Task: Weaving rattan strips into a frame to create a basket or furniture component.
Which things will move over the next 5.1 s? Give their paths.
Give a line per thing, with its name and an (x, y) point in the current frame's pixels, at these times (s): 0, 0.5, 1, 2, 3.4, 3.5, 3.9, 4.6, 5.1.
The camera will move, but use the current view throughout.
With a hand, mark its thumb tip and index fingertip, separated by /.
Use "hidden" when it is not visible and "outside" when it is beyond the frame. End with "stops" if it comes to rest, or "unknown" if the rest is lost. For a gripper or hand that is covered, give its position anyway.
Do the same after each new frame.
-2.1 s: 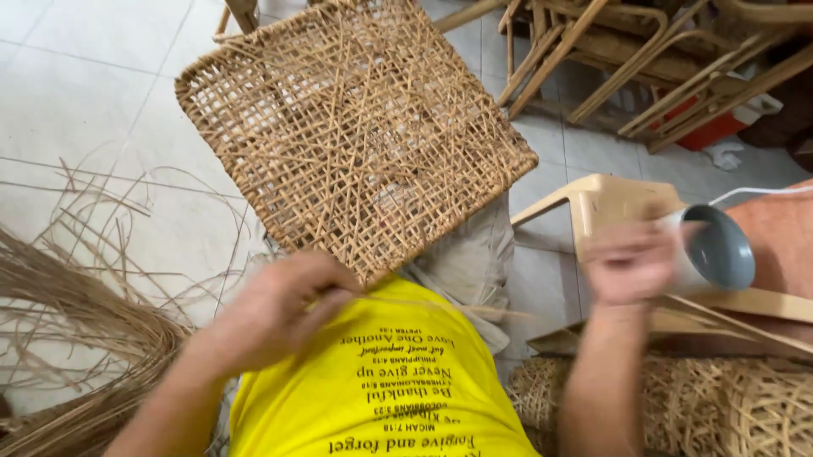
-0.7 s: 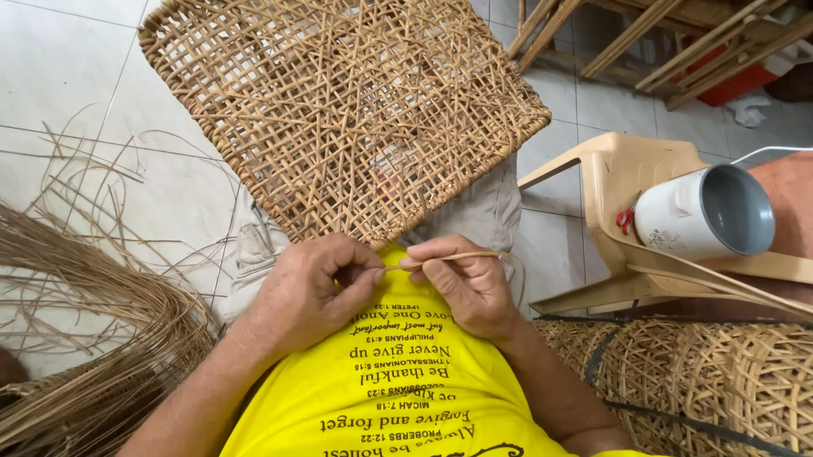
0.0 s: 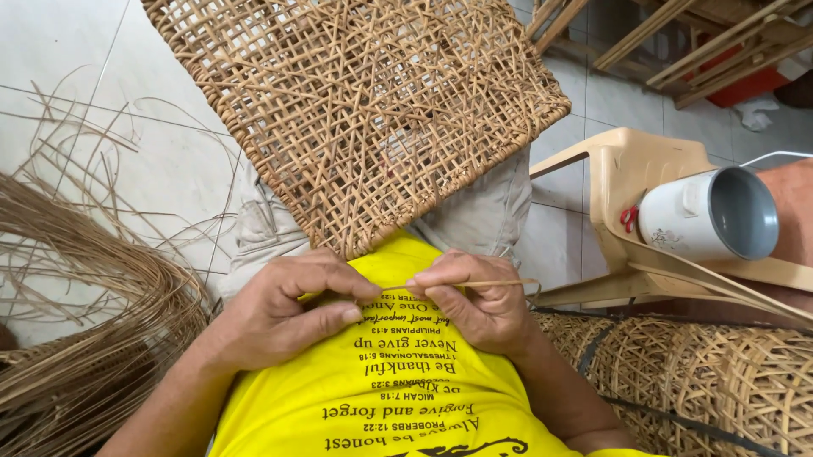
square woven rattan panel: (358, 86) (358, 86) (358, 86) (368, 42) (339, 67) (335, 70) (350, 78) (354, 103) (359, 103)
thin rattan strip: (493, 283) (491, 298) (575, 169) (618, 93) (582, 74) (579, 75) (580, 91) (570, 126) (503, 193)
left hand: (360, 310)/(382, 294) (369, 325)/(376, 313) (268, 197)/(248, 158) (263, 130)/(245, 117) (262, 130)/(240, 117) (257, 130)/(236, 117) (263, 135)/(240, 123) (266, 151)/(242, 155) (252, 167)/(182, 121)
right hand: (431, 284)/(412, 279) (418, 302)/(400, 297) (532, 169)/(523, 162) (588, 70)/(585, 65) (581, 67)/(578, 64) (580, 68)/(576, 64) (577, 77)/(575, 75) (534, 103)/(529, 100) (431, 180)/(419, 169)

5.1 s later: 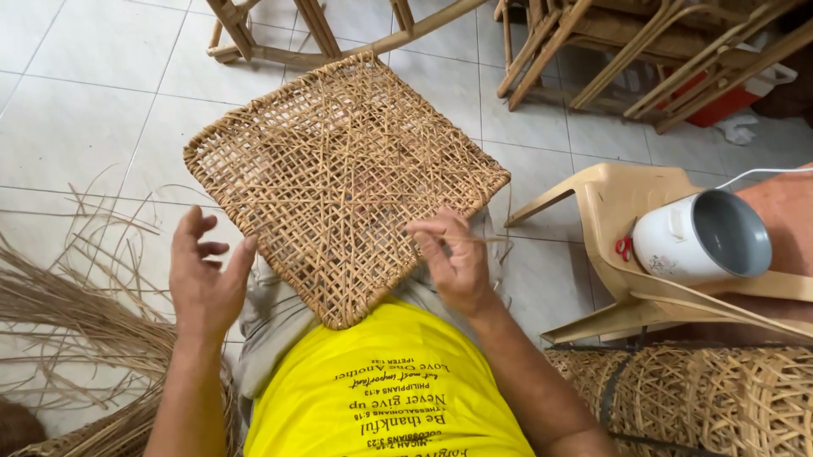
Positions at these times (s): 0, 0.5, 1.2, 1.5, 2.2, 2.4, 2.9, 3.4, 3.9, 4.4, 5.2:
thin rattan strip: (480, 239) (461, 300) (463, 325) (468, 339) (455, 346) (459, 343) (463, 344) (455, 336) stops
left hand: (260, 240)/(200, 209) (339, 318)/(344, 298) (325, 385)/(356, 362) (334, 431)/(364, 400) (344, 408)/(361, 394) (343, 404)/(360, 390) (343, 401)/(363, 389) (321, 376)/(342, 332) (346, 380)/(359, 360) stops
right hand: (415, 234)/(404, 226) (383, 316)/(370, 305) (403, 344)/(383, 336) (409, 361)/(387, 352) (395, 371)/(378, 364) (397, 368)/(378, 362) (389, 373)/(373, 361) (395, 356)/(379, 346) (387, 364)/(375, 354) stops

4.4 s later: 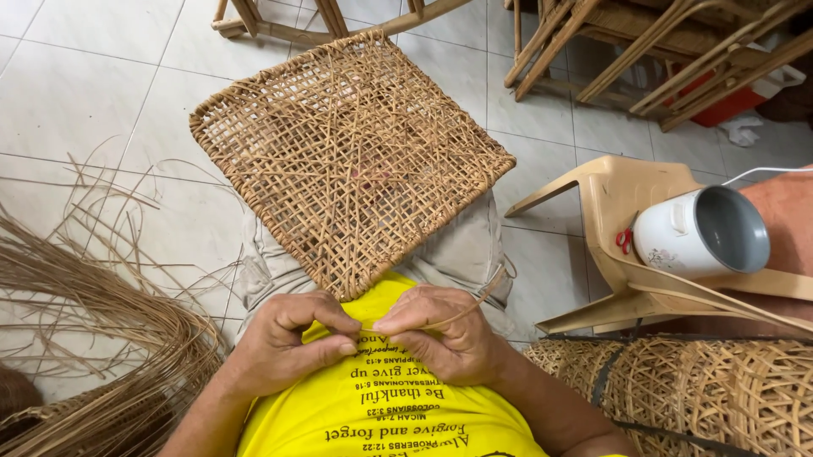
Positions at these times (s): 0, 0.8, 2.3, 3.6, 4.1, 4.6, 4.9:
square woven rattan panel: (352, 152) (352, 152) (368, 130) (390, 142) (387, 137) (384, 132) (377, 130)
thin rattan strip: (460, 314) (461, 314) (542, 166) (498, 215) (505, 209) (504, 203) (489, 202)
left hand: (353, 350)/(361, 329) (354, 353)/(360, 335) (304, 173)/(285, 170) (327, 171)/(314, 164) (342, 229)/(315, 184) (340, 215)/(318, 171) (320, 204)/(304, 168)
right hand: (392, 337)/(380, 325) (393, 335)/(381, 324) (530, 151)/(526, 146) (468, 208)/(461, 200) (481, 203)/(475, 195) (487, 196)/(480, 190) (471, 197)/(463, 190)

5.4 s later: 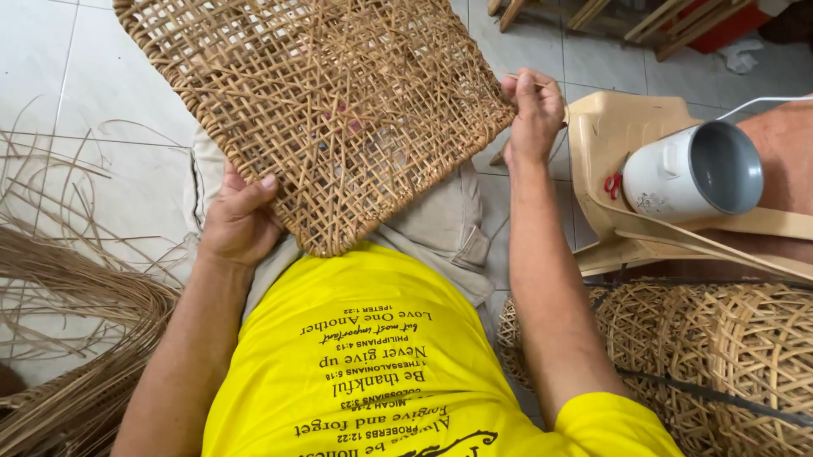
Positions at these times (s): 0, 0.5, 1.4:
square woven rattan panel: (318, 79) (324, 94) (331, 103)
thin rattan strip: (546, 89) (553, 111) (483, 164)
right hand: (527, 75)/(525, 71) (528, 98)/(525, 94) (472, 157)/(461, 148)

